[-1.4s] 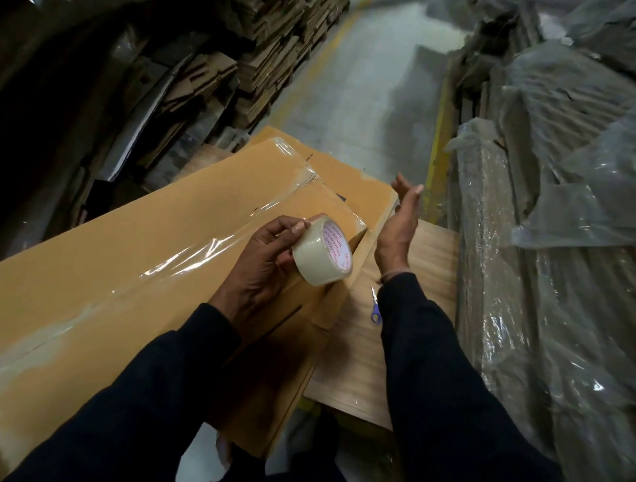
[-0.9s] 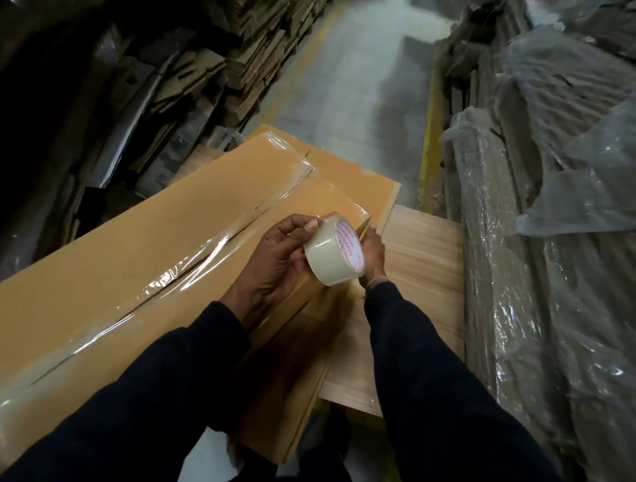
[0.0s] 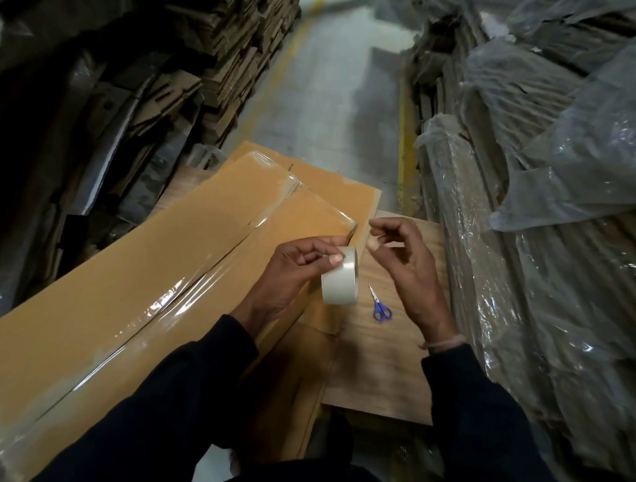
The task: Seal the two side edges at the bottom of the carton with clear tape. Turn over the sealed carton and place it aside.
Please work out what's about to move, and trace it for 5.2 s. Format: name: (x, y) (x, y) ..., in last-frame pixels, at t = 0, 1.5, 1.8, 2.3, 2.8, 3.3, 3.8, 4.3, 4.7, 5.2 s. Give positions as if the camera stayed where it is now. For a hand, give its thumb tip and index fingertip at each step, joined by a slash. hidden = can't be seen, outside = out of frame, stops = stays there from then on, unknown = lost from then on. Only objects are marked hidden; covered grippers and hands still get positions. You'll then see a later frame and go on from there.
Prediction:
roll of clear tape: (340, 275) (387, 251) (395, 292) (399, 291) stops
brown carton with taped bottom: (164, 303) (164, 303) (164, 303) (164, 303) (204, 279) (245, 242) (259, 250) (262, 247) (278, 87) (289, 130)
left hand: (338, 261)/(339, 256) (372, 239)/(365, 208) (366, 229)/(367, 208) (365, 228)/(368, 213) (290, 217)/(295, 199) (236, 212)/(197, 183) (257, 225)/(201, 192) (260, 217)/(207, 196) (268, 139)/(193, 80) (260, 134)/(189, 79)
right hand: (369, 241)/(374, 225) (394, 245)/(398, 241) (396, 288)/(396, 286) (397, 293)/(388, 279) (293, 236)/(325, 212) (312, 204)/(333, 214) (305, 213)/(328, 220) (300, 214)/(326, 216) (334, 134)/(376, 106) (344, 150)/(390, 119)

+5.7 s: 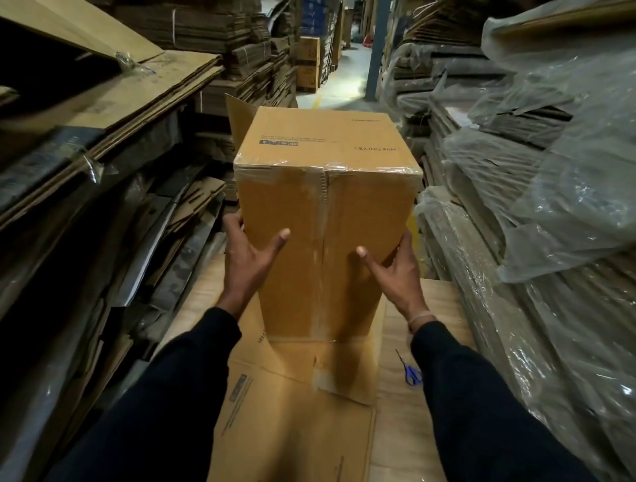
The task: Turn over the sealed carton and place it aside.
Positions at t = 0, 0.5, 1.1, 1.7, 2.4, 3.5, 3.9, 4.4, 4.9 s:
brown carton with taped bottom: (323, 219) (320, 223) (334, 266) (333, 320) (293, 311) (290, 310) (288, 310) (290, 314) (294, 324)
left hand: (287, 227)/(250, 213) (280, 149)/(260, 147) (278, 230)/(231, 193) (286, 364)/(235, 315) (261, 349)/(226, 371) (278, 287)/(269, 274) (264, 272)/(255, 262) (250, 291)/(257, 270) (251, 292)/(249, 261)
right hand: (360, 247)/(392, 222) (385, 156)/(394, 146) (407, 238)/(418, 208) (407, 349)/(414, 309) (352, 374)/(359, 354) (331, 338)/(353, 304) (280, 310)/(280, 307) (280, 301)/(300, 295) (350, 294)/(353, 271)

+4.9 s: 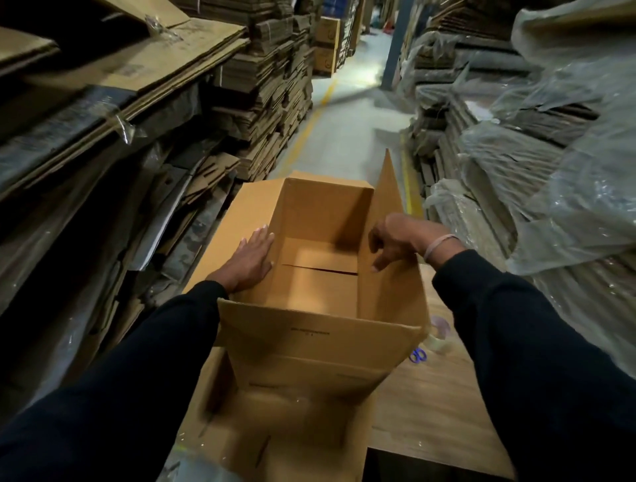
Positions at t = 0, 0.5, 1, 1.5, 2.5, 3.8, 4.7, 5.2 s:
brown carton with taped bottom: (313, 293) (315, 291) (319, 296) (322, 300) (324, 295) (318, 300) (329, 303) (319, 296)
left hand: (271, 261)/(271, 232) (279, 243)/(270, 230) (289, 258)/(274, 223) (294, 264)/(275, 226) (297, 266)/(272, 221) (225, 250)/(207, 229) (322, 314)/(318, 281) (302, 299)/(303, 277)
right hand: (370, 268)/(373, 248) (369, 274)/(384, 255) (367, 302)/(388, 266) (359, 238)/(378, 213) (388, 189)/(370, 208) (334, 292)/(348, 261) (397, 297)/(430, 284) (339, 292)/(341, 277)

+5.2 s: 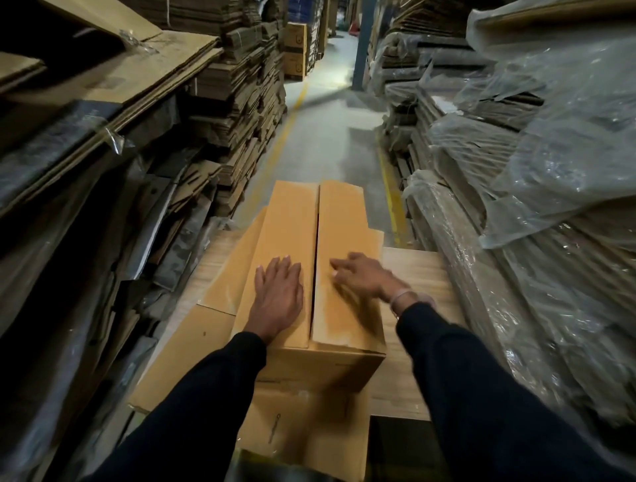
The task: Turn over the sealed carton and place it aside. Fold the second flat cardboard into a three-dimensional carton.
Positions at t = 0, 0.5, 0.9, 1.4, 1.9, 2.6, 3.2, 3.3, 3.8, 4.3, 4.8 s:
brown carton with taped bottom: (314, 278) (317, 271) (326, 266) (259, 355) outside outside outside outside outside outside outside
left hand: (299, 282)/(297, 263) (318, 266)/(278, 241) (324, 244)/(271, 233) (238, 311)/(153, 335) outside outside outside outside outside outside (267, 445)/(223, 413)
right hand: (332, 271)/(332, 260) (322, 280)/(344, 245) (332, 252)/(350, 226) (256, 307)/(258, 257) outside outside outside outside outside outside (267, 421)/(275, 366)

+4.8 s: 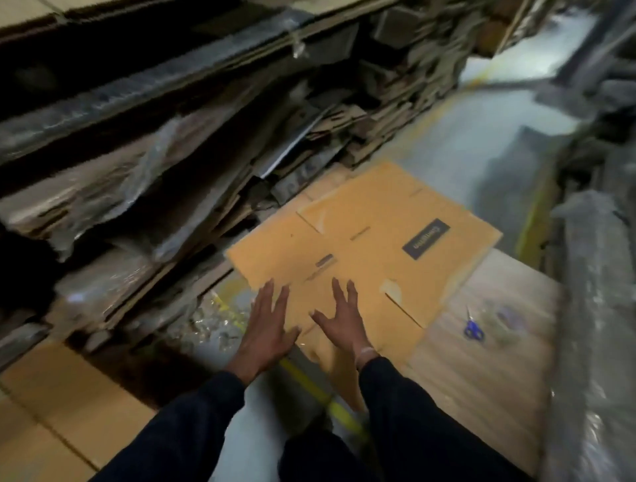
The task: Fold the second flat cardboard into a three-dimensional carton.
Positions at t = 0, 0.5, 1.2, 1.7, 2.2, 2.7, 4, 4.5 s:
brown Crompton carton without tape seal: (358, 258) (358, 258) (362, 261) (360, 256) (369, 253) (390, 250) (412, 247) (402, 256)
left hand: (303, 325)/(283, 284) (355, 315)/(358, 279) (353, 313)/(367, 286) (379, 280)/(391, 282) (368, 239)/(377, 234) (406, 246)/(432, 214) (402, 214)/(410, 170) (344, 242)/(373, 198)
right hand: (310, 311)/(335, 278) (355, 334)/(381, 299) (408, 318)/(436, 321) (377, 302)/(383, 296) (414, 288)/(411, 292) (429, 255)/(427, 253) (484, 227)/(486, 220) (500, 228)/(503, 226)

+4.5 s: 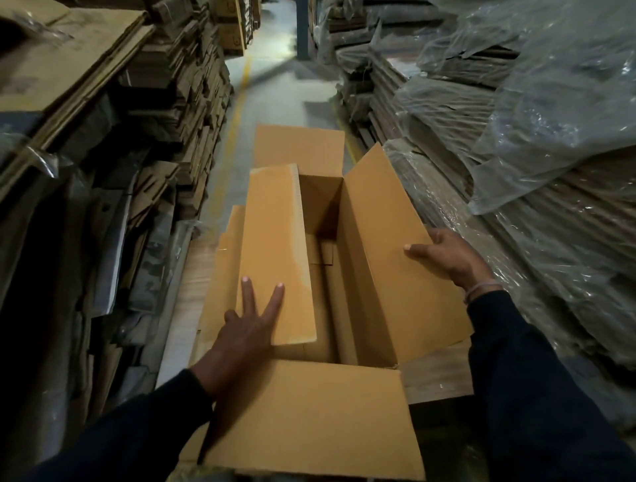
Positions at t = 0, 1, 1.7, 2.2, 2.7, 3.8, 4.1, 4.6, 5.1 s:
brown Crompton carton without tape seal: (323, 293) (319, 311) (311, 305) (292, 309) (294, 305) (294, 278) (295, 278) (303, 275) (305, 277)
left hand: (285, 349)/(280, 285) (314, 309)/(282, 258) (311, 295)/(276, 253) (173, 285)/(177, 269) (263, 267)/(250, 236) (269, 273)/(254, 242) (277, 267)/(259, 238) (268, 256)/(247, 234) (280, 250)/(243, 222)
right hand: (406, 248)/(404, 243) (362, 294)/(380, 252) (384, 310)/(378, 286) (399, 342)/(387, 310) (402, 354)/(387, 317) (349, 316)/(378, 283) (335, 298)/(350, 291) (341, 291)/(354, 279) (308, 207)/(334, 172)

